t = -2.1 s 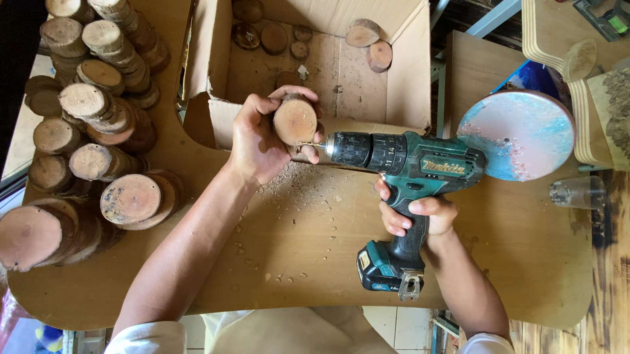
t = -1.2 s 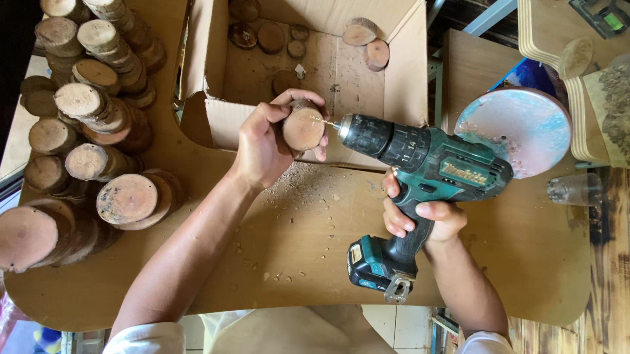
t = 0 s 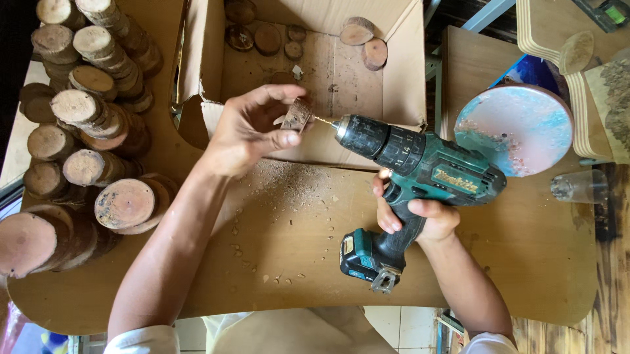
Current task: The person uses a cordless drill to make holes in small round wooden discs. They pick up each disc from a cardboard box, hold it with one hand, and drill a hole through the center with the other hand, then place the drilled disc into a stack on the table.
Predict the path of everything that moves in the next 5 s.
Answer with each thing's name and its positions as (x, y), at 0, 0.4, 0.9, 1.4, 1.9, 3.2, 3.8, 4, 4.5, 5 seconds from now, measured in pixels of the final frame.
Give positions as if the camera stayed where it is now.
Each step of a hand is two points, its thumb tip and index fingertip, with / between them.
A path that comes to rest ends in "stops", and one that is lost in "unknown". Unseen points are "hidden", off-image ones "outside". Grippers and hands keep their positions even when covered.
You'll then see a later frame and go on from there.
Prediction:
teal and black cordless drill: (421, 174) (409, 164) (413, 163) (414, 164) (410, 162) (409, 165) (409, 166) (408, 167) (409, 166) (407, 156)
small round wooden disc with bark edge: (297, 117) (292, 121) (293, 121) (295, 127) (296, 126) (299, 129) (298, 131) (298, 132) (298, 133) (297, 128)
left hand: (303, 143)/(305, 97) (293, 152)/(289, 101) (299, 154)/(294, 107) (299, 156)/(296, 109) (302, 157)/(298, 113) (303, 162)/(300, 114) (305, 165)/(300, 118) (304, 164)/(301, 118) (302, 165)/(300, 119) (307, 164)/(302, 117)
right hand: (413, 210)/(382, 181) (417, 195)/(378, 185) (416, 199)/(384, 186) (414, 200)/(388, 190) (409, 199)/(387, 190) (408, 204)/(387, 193) (408, 205)/(387, 194) (408, 206)/(387, 193) (409, 203)/(386, 191) (410, 196)/(386, 183)

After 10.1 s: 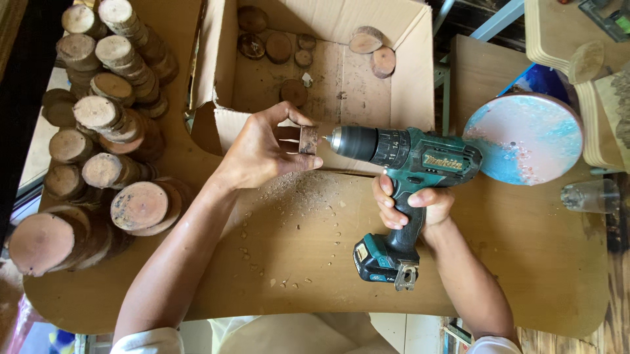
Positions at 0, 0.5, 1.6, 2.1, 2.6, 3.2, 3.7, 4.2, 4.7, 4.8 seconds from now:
left hand: (318, 170)/(310, 128) (316, 169)/(312, 126) (311, 158)/(314, 126) (309, 160)/(314, 133) (309, 159)/(315, 138) (311, 163)/(317, 133) (311, 168)/(316, 134) (310, 168)/(316, 133) (302, 169)/(318, 135) (304, 170)/(318, 136)
right hand: (415, 207)/(388, 192) (410, 196)/(383, 180) (411, 201)/(391, 191) stops

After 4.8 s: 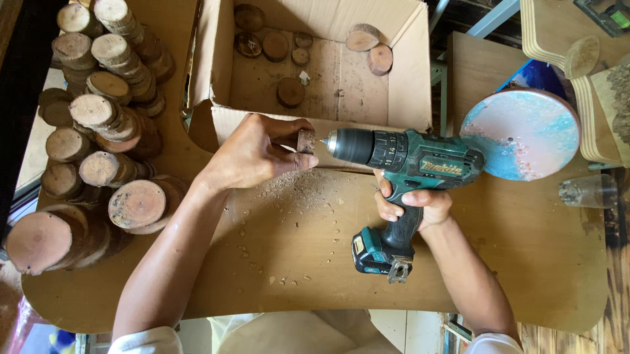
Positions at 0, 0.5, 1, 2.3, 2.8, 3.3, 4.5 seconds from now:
teal and black cordless drill: (411, 168) (411, 169) (410, 170) (416, 168) (416, 168) (414, 170) (424, 189)
small round wooden disc with bark edge: (306, 141) (306, 142) (306, 144) (312, 136) (310, 135) (312, 140) (257, 143)
left hand: (302, 168)/(315, 134) (309, 170)/(318, 137) (302, 169)/(316, 136) (313, 166)/(321, 122) (312, 166)/(320, 120) (312, 166)/(319, 123) (261, 171)/(262, 114)
right hand: (408, 203)/(388, 192) (408, 203)/(388, 193) (406, 204)/(386, 194) (417, 203)/(393, 192) (417, 202)/(394, 190) (415, 205)/(391, 193) (427, 221)/(399, 202)

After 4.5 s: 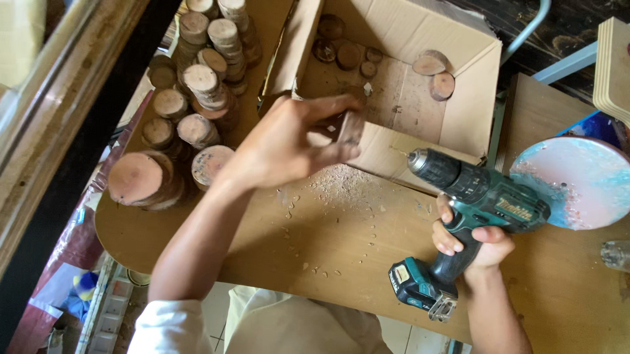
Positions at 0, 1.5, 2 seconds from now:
teal and black cordless drill: (478, 208) (441, 204) (446, 207)
left hand: (350, 154)/(360, 106) (277, 143)/(253, 76) (375, 65)/(378, 46)
right hand: (477, 239)/(450, 216) (451, 225)/(422, 218) (453, 225)/(423, 222)

